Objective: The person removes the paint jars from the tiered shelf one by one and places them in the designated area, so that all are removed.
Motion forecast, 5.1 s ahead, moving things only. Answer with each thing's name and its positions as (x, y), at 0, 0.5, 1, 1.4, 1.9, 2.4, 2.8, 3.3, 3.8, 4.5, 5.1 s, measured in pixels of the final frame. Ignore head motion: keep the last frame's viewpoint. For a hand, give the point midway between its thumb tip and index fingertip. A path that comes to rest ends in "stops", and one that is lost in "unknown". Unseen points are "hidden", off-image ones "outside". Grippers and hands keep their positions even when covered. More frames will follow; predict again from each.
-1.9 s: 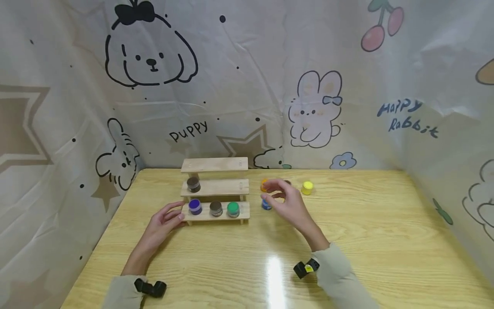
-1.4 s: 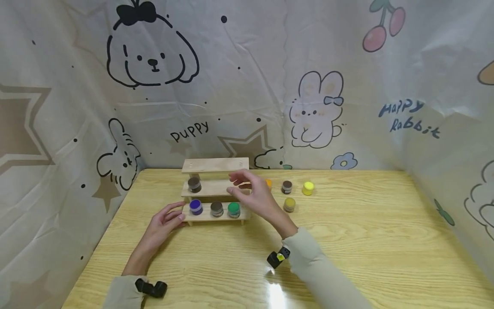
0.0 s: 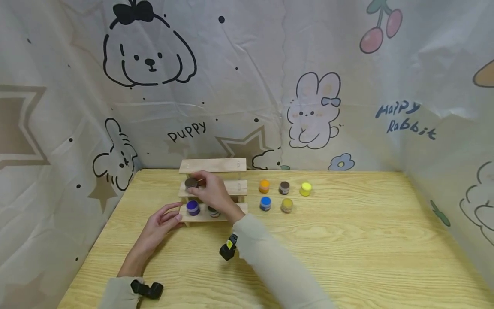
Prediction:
brown paint jar: (191, 185) (191, 185) (195, 185) (206, 189) (227, 197) (253, 197) (272, 197) (296, 196) (310, 195) (308, 204) (307, 206)
right hand: (191, 181) (191, 183) (195, 184) (206, 188) (226, 194) (252, 195) (270, 196) (294, 195) (307, 193) (306, 201) (306, 202)

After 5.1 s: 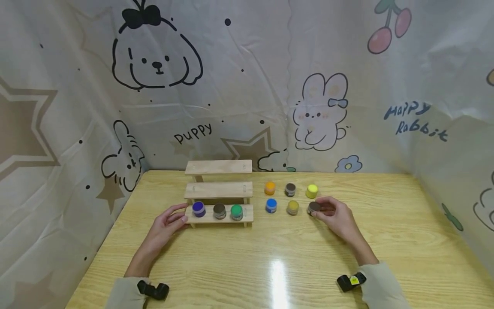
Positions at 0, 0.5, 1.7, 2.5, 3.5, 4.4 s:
green paint jar: (236, 212) (236, 212) (236, 212) (236, 212) (238, 212) (258, 217)
right hand: (313, 205) (311, 199) (261, 193) (242, 207) (237, 211) (255, 216)

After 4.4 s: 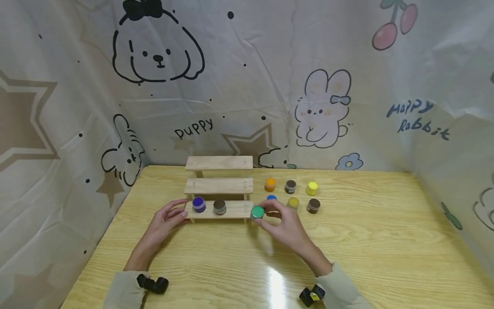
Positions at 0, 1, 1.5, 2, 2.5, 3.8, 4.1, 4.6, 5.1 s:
green paint jar: (258, 213) (271, 219) stops
dark gray-brown paint jar: (219, 207) (219, 207) (219, 207) (219, 207) (219, 207) (219, 207) (221, 206) (228, 207) (244, 210)
right hand: (255, 212) (270, 217) (272, 216) (266, 209) (239, 203) (219, 204) (220, 204) (227, 205) (243, 207)

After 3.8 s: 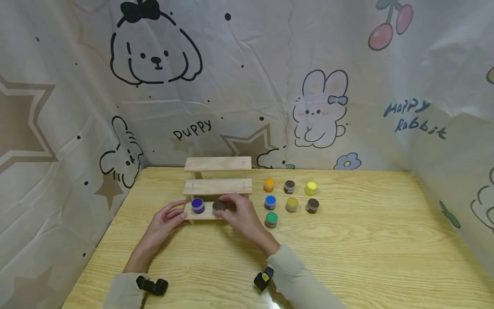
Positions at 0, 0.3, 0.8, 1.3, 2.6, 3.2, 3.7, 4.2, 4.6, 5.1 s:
dark gray-brown paint jar: (218, 208) (220, 207) (227, 208) (243, 210) (290, 218) (293, 221) stops
right hand: (218, 205) (220, 205) (226, 206) (242, 208) (287, 215) (291, 217) (293, 216) (293, 210) (278, 209) (246, 205)

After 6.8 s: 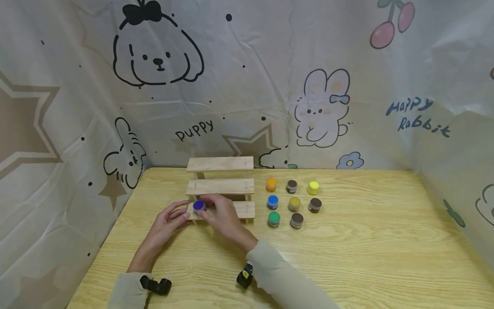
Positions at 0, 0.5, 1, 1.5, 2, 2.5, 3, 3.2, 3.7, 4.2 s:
purple paint jar: (199, 207) (200, 208) (213, 209) (234, 212) (256, 214) (281, 214) (304, 216) (310, 216) (318, 218) hidden
right hand: (200, 203) (200, 205) (212, 207) (232, 211) (253, 212) (279, 212) (301, 214) (307, 213) (315, 214) unknown

